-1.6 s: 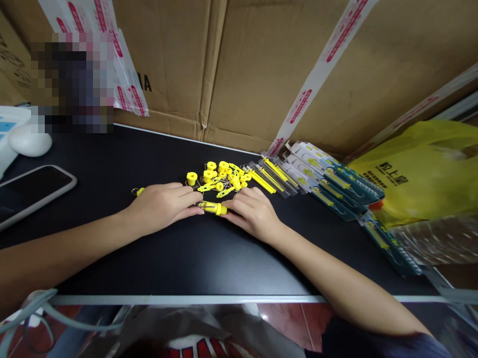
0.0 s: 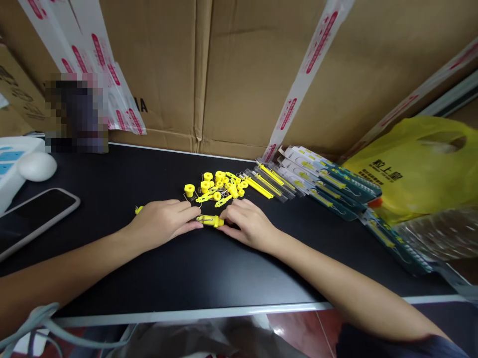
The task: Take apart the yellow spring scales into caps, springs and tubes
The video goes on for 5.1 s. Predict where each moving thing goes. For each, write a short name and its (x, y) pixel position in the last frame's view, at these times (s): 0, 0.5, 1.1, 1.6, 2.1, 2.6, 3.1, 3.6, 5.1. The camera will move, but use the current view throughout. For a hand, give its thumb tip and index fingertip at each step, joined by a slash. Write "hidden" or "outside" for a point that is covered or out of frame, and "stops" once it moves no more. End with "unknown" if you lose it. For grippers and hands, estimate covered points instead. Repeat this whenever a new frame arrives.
right hand: (219, 226)/(223, 222) (217, 227)/(220, 221) (218, 224)/(219, 219) (219, 223)/(218, 216) stops

